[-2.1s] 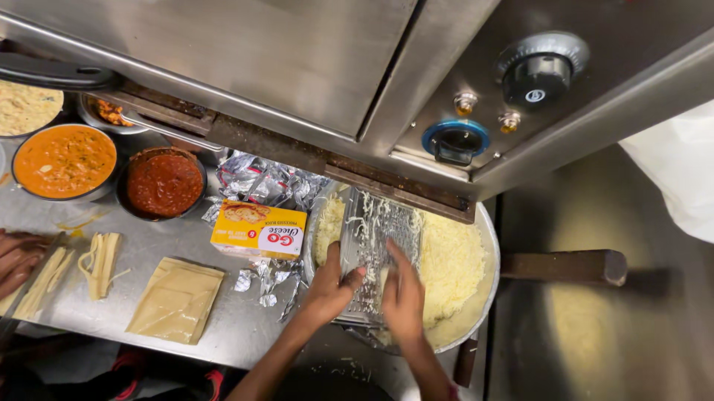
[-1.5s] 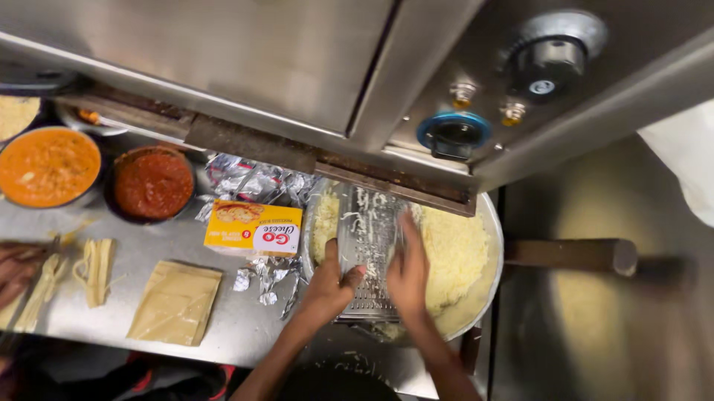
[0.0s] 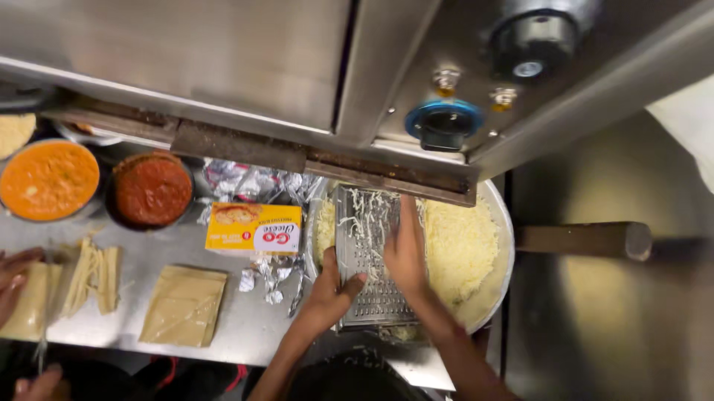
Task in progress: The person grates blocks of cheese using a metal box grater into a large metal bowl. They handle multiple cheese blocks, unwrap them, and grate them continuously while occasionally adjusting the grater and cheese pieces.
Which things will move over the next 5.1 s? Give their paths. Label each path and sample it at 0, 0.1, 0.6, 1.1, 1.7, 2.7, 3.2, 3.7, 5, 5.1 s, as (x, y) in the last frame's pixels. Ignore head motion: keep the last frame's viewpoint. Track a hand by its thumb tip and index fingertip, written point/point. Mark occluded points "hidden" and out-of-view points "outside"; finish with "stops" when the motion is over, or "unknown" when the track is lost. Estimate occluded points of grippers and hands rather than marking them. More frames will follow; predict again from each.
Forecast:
right hand: (395, 228)/(397, 206) (392, 197)/(394, 184) (389, 182)/(389, 166) (393, 196)/(394, 185) (398, 229)/(405, 206) (406, 201)/(412, 180) (384, 207)/(388, 188) (386, 204)/(392, 186) (378, 241)/(387, 213) (377, 235)/(383, 209)

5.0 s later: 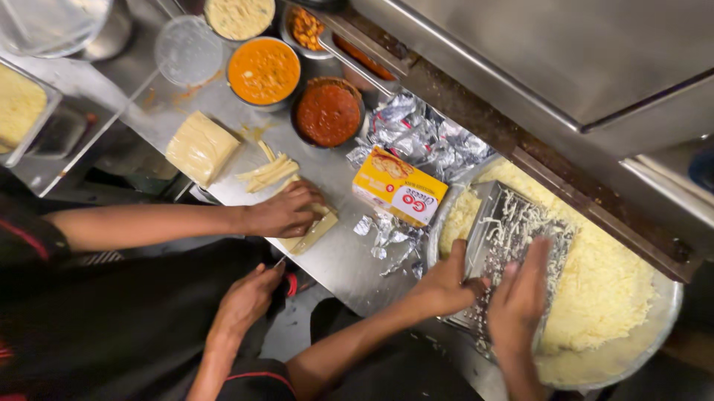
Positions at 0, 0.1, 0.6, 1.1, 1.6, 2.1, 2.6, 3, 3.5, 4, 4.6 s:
metal grater: (511, 265) (510, 263) (509, 258) (510, 264) (511, 264) (513, 266) (501, 268) (486, 273) (497, 276) (534, 290) (559, 315)
pale piece of cheese: hidden hidden hidden hidden hidden hidden hidden hidden hidden (570, 285) (607, 327)
left hand: (484, 285)/(461, 250) (482, 285)/(459, 251) (479, 285)/(456, 251) (481, 285)/(458, 249) (483, 284)/(462, 250) (484, 285)/(461, 245) (476, 283)/(455, 246) (474, 283)/(455, 240) (479, 287)/(467, 248) (517, 311)/(518, 261) (527, 320)/(545, 264)
right hand: (518, 262)/(543, 238) (520, 255)/(542, 232) (508, 269)/(530, 243) (503, 272)/(523, 243) (506, 271)/(532, 244) (514, 274)/(542, 251) (506, 272)/(535, 250) (528, 223)/(542, 211) (550, 215)/(547, 213) (570, 285)/(584, 269) (642, 330)/(631, 302)

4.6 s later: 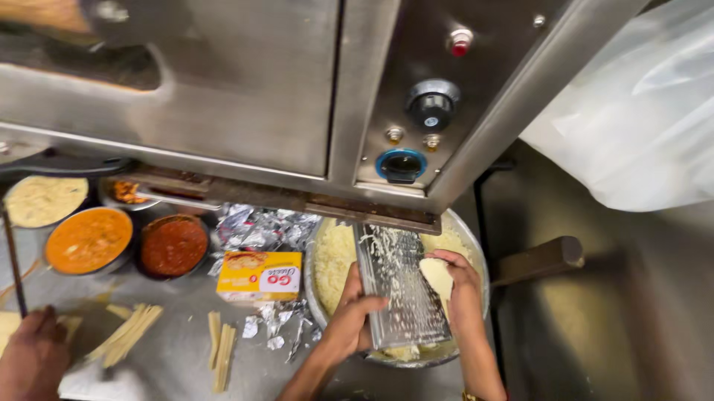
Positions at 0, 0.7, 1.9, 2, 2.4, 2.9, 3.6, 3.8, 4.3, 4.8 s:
metal grater: (399, 285) (387, 281) (372, 282) (369, 281) (377, 282) stops
pale piece of cheese: (437, 278) (433, 273) (391, 269) (388, 268) hidden hidden (394, 265) (390, 267) (398, 277) (396, 272)
left hand: (384, 301)/(377, 260) (359, 275)/(361, 265) (355, 279)/(330, 263) (355, 279)/(330, 262) (359, 278)/(335, 258) (357, 281)/(333, 261) (358, 278)/(335, 259) stops
right hand: (451, 268)/(438, 255) (427, 266)/(427, 256) (396, 246)/(391, 221) (398, 272)/(387, 243) (398, 239)/(393, 224) (396, 242)/(391, 224) (398, 237)/(391, 226) (386, 261)/(378, 249) (400, 266)/(398, 255) (393, 280)/(403, 259)

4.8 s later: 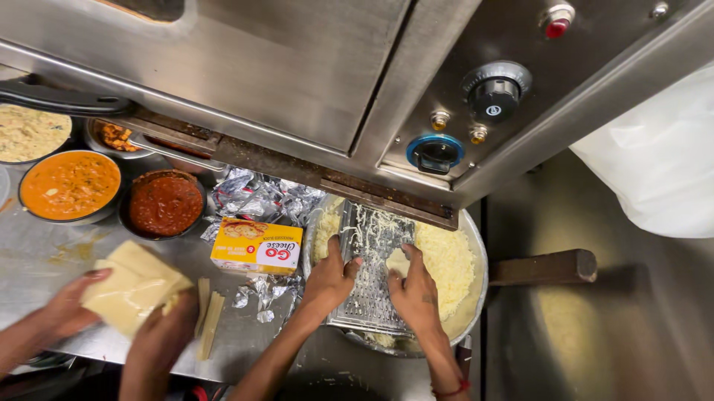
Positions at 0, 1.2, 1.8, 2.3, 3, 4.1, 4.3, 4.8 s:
right hand: (394, 269)/(405, 250) (378, 282)/(372, 257) (372, 232)/(377, 227) (376, 216)/(382, 220) (376, 222)/(382, 220) (377, 265)/(386, 235) (379, 241)/(388, 219) (379, 277)/(392, 248)

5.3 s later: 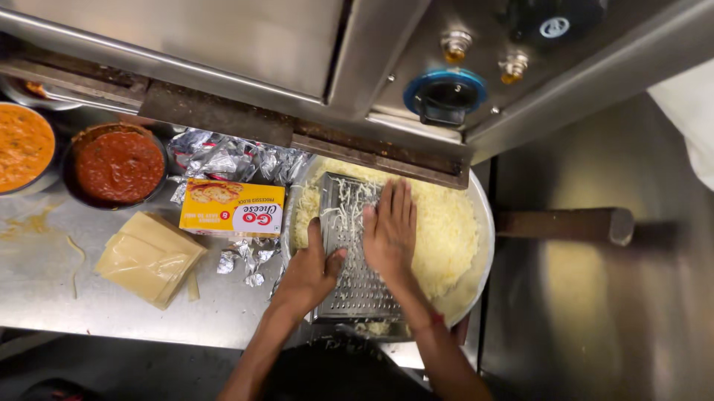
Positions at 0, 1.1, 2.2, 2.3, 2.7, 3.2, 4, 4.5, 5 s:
left hand: (340, 253)/(316, 225) (339, 260)/(309, 234) (341, 260)/(312, 233) (342, 259)/(313, 231) (339, 254)/(311, 230) (333, 248)/(308, 224) (336, 241)/(311, 218) (337, 237)/(312, 213) (341, 236)/(316, 210)
right hand: (370, 208)/(391, 183) (370, 226)/(386, 200) (374, 211)/(394, 183) (374, 210)/(390, 183) (384, 273)/(381, 255) (344, 162)/(349, 146) (416, 274)/(418, 264) (391, 190)/(392, 183) (422, 278)/(422, 271)

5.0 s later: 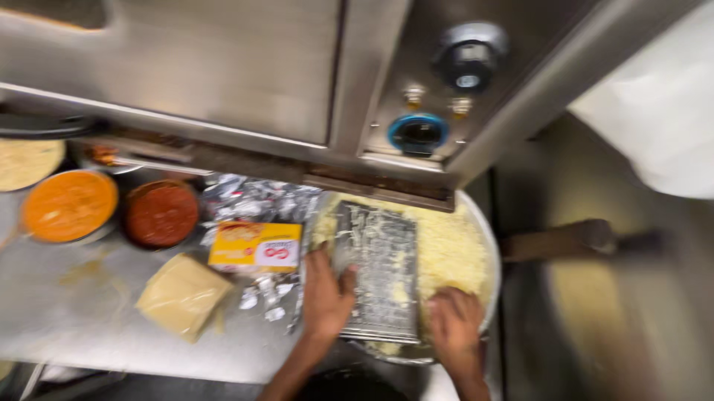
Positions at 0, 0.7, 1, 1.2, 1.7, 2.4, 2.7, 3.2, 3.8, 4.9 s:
yellow Go cheese box: (255, 247) (255, 247) (242, 232) (247, 232) (262, 256) (263, 278) (266, 277) (268, 279) (273, 276) (285, 285)
long knife with brown handle: (475, 346) (475, 346) (475, 346) (475, 346) (475, 346) (475, 346) (475, 346) (475, 346) hidden (363, 374)
left hand: (354, 265)/(330, 242) (337, 271)/(354, 229) (278, 267)/(289, 208) (280, 262)/(284, 201) (281, 279)/(235, 234) (284, 302)/(247, 257) (288, 308)/(245, 253) (289, 311)/(250, 258) (289, 298)/(261, 252) (284, 317)/(287, 260)
right hand: (436, 305)/(436, 297) (443, 293)/(441, 282) (447, 303)/(443, 285) (445, 312)/(441, 295) (441, 323)/(433, 311) (434, 317)/(426, 306) (425, 296)/(418, 287) (394, 277)/(390, 256) (440, 294)/(441, 275) outside

